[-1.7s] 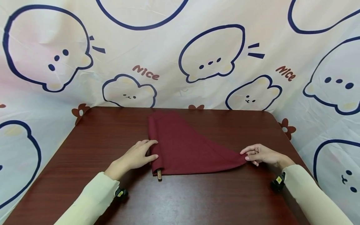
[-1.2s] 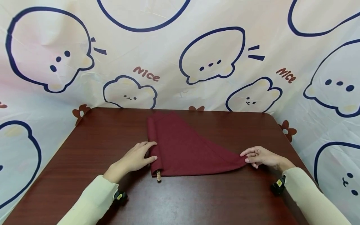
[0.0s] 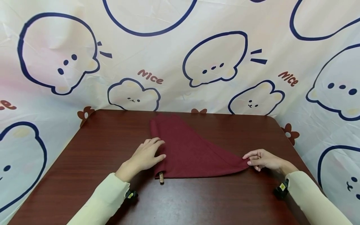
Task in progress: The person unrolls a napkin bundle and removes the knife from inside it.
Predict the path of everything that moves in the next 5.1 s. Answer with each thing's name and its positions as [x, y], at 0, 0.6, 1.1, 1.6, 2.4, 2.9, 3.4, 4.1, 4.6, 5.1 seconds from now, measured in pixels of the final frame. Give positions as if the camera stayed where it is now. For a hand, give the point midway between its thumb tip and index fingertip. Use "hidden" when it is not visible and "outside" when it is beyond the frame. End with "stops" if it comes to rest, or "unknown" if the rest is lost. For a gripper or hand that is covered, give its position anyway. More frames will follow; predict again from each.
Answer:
gold table knife: [162, 178] [162, 178] [161, 178] [159, 178] [151, 180] [151, 180] [151, 180] [150, 180] stops
left hand: [161, 149] [162, 155] [158, 155] [154, 155] [145, 157] [144, 157] [153, 154] [152, 156] [148, 158] [146, 158]

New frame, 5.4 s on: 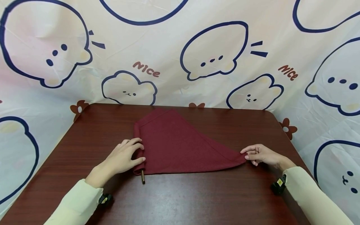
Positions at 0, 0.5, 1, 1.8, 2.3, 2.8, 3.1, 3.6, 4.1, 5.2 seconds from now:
gold table knife: [143, 177] [140, 177] [136, 178] [136, 177] [136, 178] [136, 178] [136, 178] [135, 178] [132, 179] [125, 180]
left hand: [140, 154] [136, 155] [132, 155] [133, 154] [139, 153] [142, 156] [141, 155] [136, 157] [133, 156] [124, 157]

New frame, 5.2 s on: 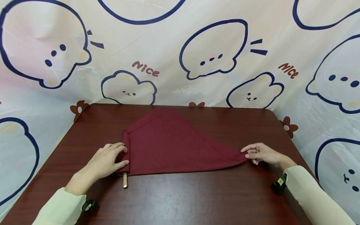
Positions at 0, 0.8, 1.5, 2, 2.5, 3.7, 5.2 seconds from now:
gold table knife: [125, 179] [125, 179] [124, 178] [121, 177] [117, 169] [117, 165] [115, 164]
left hand: [124, 157] [132, 157] [130, 160] [125, 160] [119, 161] stops

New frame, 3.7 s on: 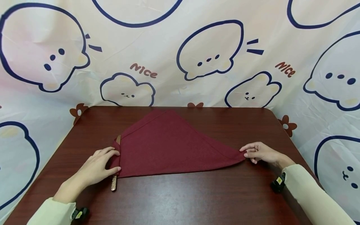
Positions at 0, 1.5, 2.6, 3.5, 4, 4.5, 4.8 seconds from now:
gold table knife: [116, 166] [115, 165] [108, 165] stops
left hand: [117, 162] [118, 163] [108, 162] [106, 162] [112, 162] [111, 164] [109, 164]

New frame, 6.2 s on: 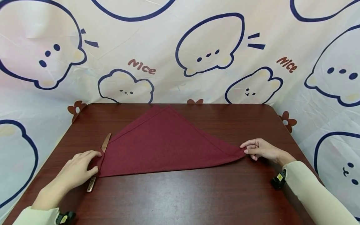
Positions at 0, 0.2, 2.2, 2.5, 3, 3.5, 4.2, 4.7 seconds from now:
gold table knife: [99, 162] [99, 162] [99, 162] [99, 162] [96, 162] [94, 162] [90, 162] [90, 162]
left hand: [96, 161] [96, 161] [100, 163] [99, 163] [97, 162] [94, 161] [89, 160] [89, 160]

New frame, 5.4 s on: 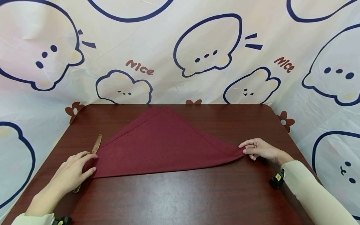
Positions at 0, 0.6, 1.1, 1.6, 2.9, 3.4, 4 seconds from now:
left hand: [93, 164] [92, 164] [90, 164] [89, 163] [84, 162] [81, 162] [79, 163]

